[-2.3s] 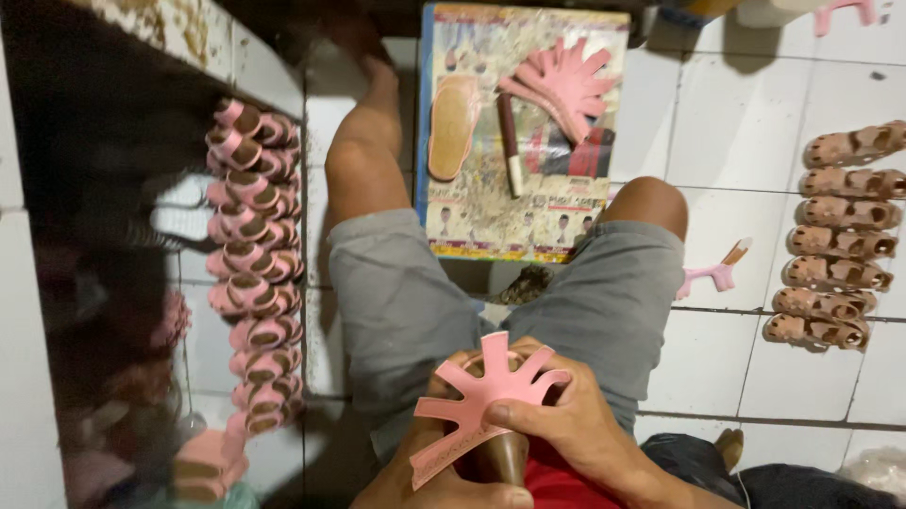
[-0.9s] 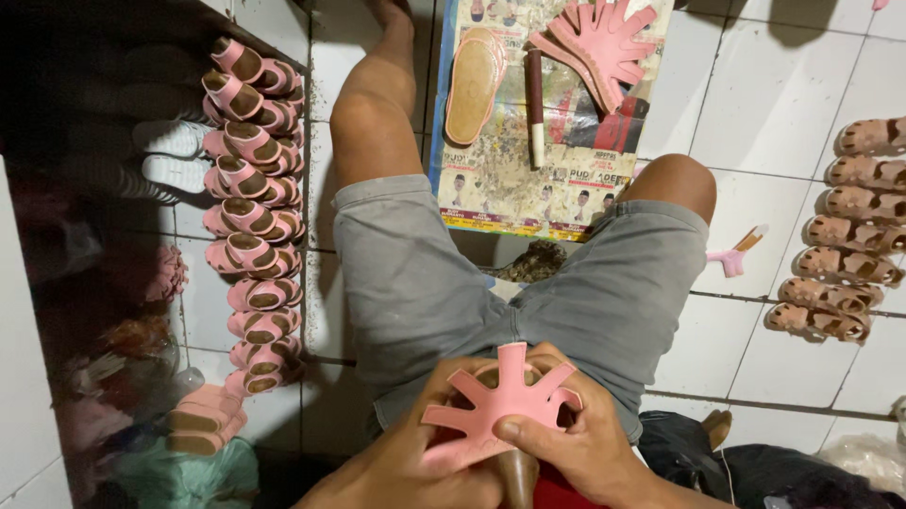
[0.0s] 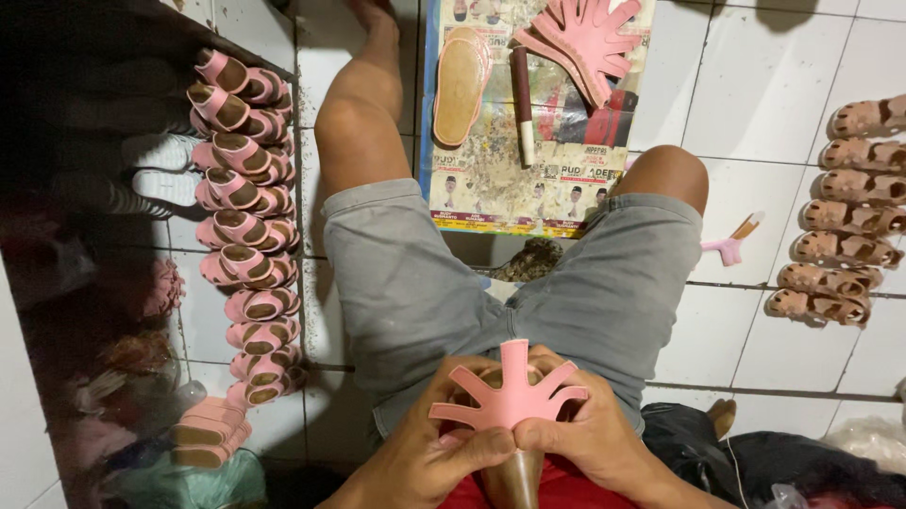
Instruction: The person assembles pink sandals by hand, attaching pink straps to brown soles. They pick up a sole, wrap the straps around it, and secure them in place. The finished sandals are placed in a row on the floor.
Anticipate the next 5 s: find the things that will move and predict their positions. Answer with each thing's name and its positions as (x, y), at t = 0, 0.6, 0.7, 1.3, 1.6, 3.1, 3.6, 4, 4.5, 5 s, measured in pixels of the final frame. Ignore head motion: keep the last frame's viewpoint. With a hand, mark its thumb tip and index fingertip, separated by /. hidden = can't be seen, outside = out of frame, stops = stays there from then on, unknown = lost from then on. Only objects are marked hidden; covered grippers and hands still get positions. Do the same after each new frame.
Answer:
pink sandal on a brown shoe last: (511, 417) (506, 418) (507, 421) (509, 421) (510, 423) (514, 429) (513, 430) (490, 447) (473, 443) (493, 438)
left hand: (505, 440)/(501, 377) (505, 437)/(512, 362) (501, 440)/(499, 371) (497, 442)/(496, 382) (502, 442)/(498, 379) (508, 455)/(511, 389) (508, 454)/(505, 377) (485, 473)/(474, 380) (466, 471)/(448, 375) (480, 462)/(479, 374)
right hand: (523, 435)/(509, 394) (517, 430)/(503, 396) (517, 431)/(503, 394) (523, 431)/(497, 387) (523, 433)/(504, 385) (528, 442)/(505, 383) (533, 452)/(498, 376) (529, 458)/(508, 371) (529, 433)/(522, 437) (569, 448)/(562, 429)

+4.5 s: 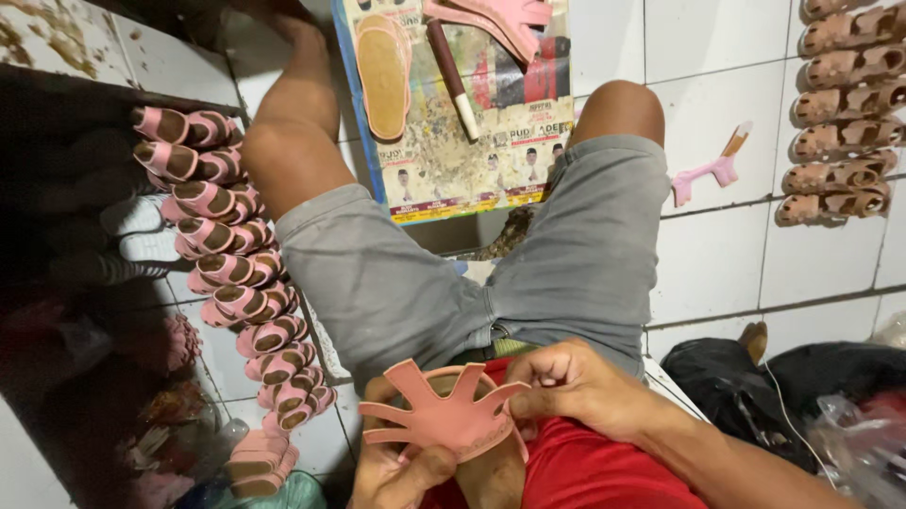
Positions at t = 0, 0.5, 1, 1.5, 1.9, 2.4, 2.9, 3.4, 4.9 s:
pink sandal on a brown shoe last: (460, 427) (471, 419) (489, 396) (482, 400) (476, 420) (455, 436) (448, 443) (445, 436) (486, 414)
left hand: (451, 457)/(423, 367) (457, 446)/(444, 360) (479, 431)/(466, 358) (473, 433)/(470, 356) (468, 441)/(449, 364) (432, 463)/(413, 369) (428, 468)/(404, 366) (423, 460)/(413, 370) (475, 455)/(478, 364)
right hand: (517, 405)/(512, 410) (551, 412)/(542, 395) (504, 414)/(492, 372) (488, 418)/(462, 364) (509, 426)/(485, 357) (504, 408)/(500, 415) (494, 414)/(493, 427) (501, 406)/(499, 415) (499, 438)/(450, 376)

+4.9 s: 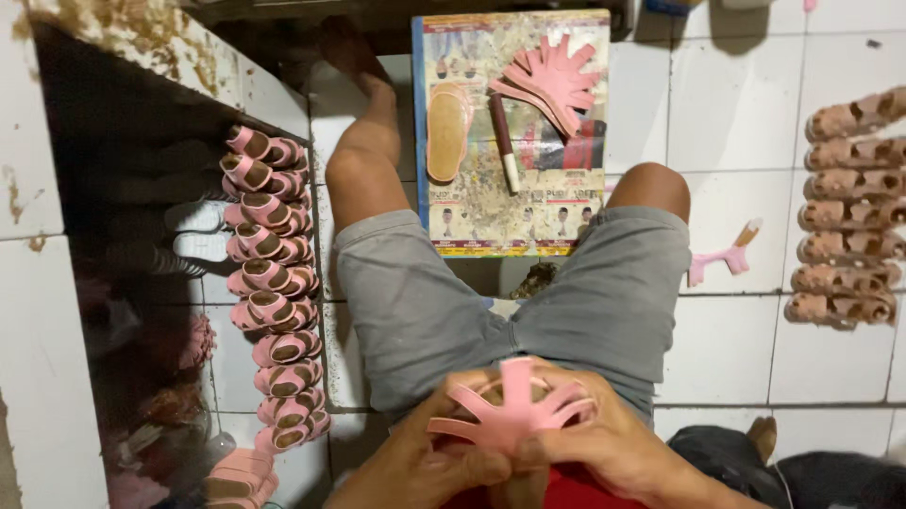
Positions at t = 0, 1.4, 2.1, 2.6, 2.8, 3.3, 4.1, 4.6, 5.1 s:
pink sandal on a brown shoe last: (514, 430) (511, 387) (520, 366) (541, 416) (556, 402) (547, 420) (578, 466) outside (542, 450)
left hand: (502, 464)/(510, 385) (469, 370)/(490, 362) (478, 348)/(503, 325) (500, 380)/(507, 389) (514, 371)/(522, 375) (509, 382)/(524, 381) (533, 426)/(542, 437) outside/(567, 470) (529, 490)/(514, 374)
right hand: (526, 451)/(483, 392) (537, 362)/(506, 326) (536, 338)/(499, 305) (582, 384)/(534, 346) (598, 381)/(554, 344) (583, 403)/(549, 349) (638, 463)/(588, 426) outside (571, 485)/(541, 369)

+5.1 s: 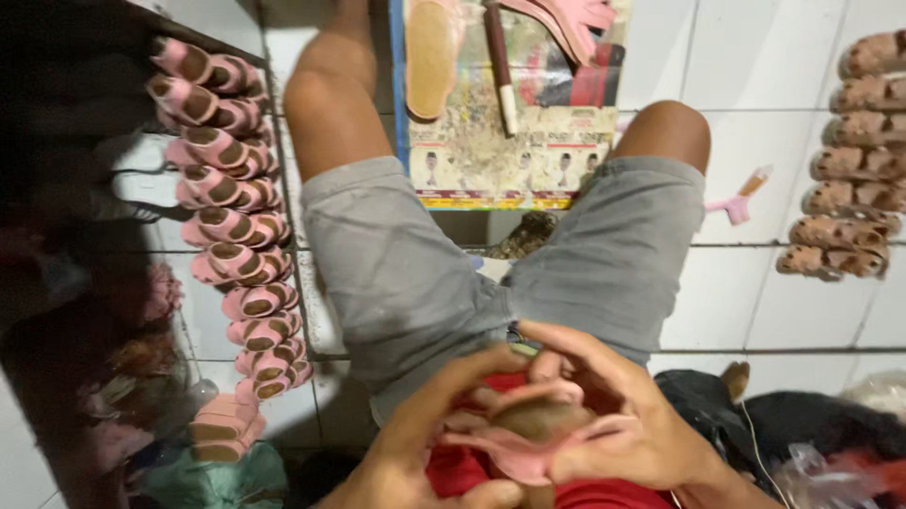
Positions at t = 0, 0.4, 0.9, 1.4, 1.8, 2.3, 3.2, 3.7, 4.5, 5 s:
pink sandal on a brown shoe last: (535, 438) (515, 421) (519, 433) (531, 444) (523, 447) (519, 460) (485, 438) (481, 444) (496, 442) (501, 439)
left hand: (521, 497)/(506, 354) (506, 431)/(499, 374) (517, 445)/(511, 388) (526, 467)/(517, 405) (521, 467)/(510, 405) (518, 486)/(505, 424) (463, 440)/(456, 384) (450, 451)/(445, 389) (485, 451)/(480, 388) (487, 452)/(484, 387)
right hand: (564, 472)/(535, 340) (542, 453)/(487, 321) (514, 366)/(531, 373) (521, 378)/(540, 385) (576, 410)/(544, 377) (552, 423)/(530, 412) (537, 405)/(509, 366) (519, 381)/(515, 391) (533, 380)/(485, 329) (532, 369)/(537, 384)

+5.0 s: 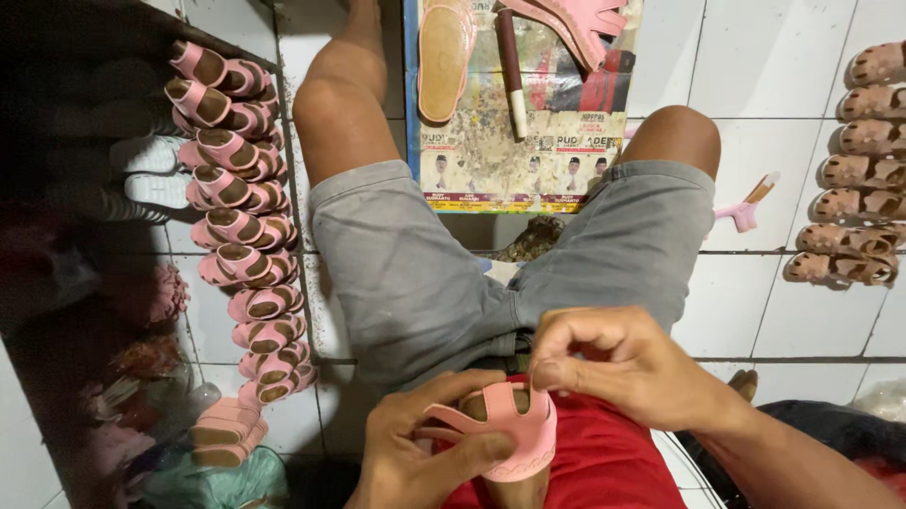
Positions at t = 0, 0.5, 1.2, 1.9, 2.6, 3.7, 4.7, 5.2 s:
pink sandal on a brown shoe last: (512, 438) (528, 432) (549, 422) (565, 430) (554, 456) (472, 312) (586, 165) (548, 171)
pink heel strap: (742, 212) (742, 212) (742, 212) (742, 212) (742, 212) (742, 212) (742, 212) (732, 228)
left hand: (498, 451)/(494, 388) outside/(576, 471) (523, 410)/(518, 396) (528, 389)/(544, 312) (542, 427)/(546, 420) (432, 341)/(497, 246) (587, 188)/(614, 126) (577, 234)/(584, 182)
right hand: (544, 368)/(548, 383) outside/(466, 390) (592, 409)/(568, 361) (601, 444)/(578, 330) (594, 490)/(595, 347) (578, 350)/(597, 290) (733, 309)/(763, 291) (761, 195)/(771, 199)

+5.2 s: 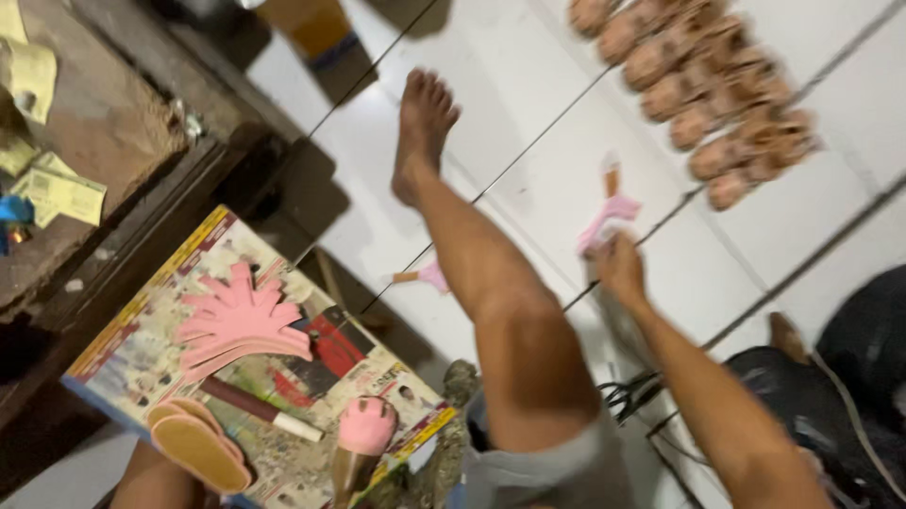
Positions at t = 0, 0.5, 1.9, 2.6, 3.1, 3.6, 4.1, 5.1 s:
pink sandal on a brown shoe last: (361, 444) (361, 444) (361, 444) (361, 444) (352, 420) (330, 505) outside outside
pink heel strap: (609, 222) (605, 228) outside (424, 502) (488, 377) (444, 455) (425, 474) (372, 502)
right hand: (583, 224)/(596, 216) (596, 179)/(592, 175) outside outside (489, 501)/(487, 488) outside outside outside

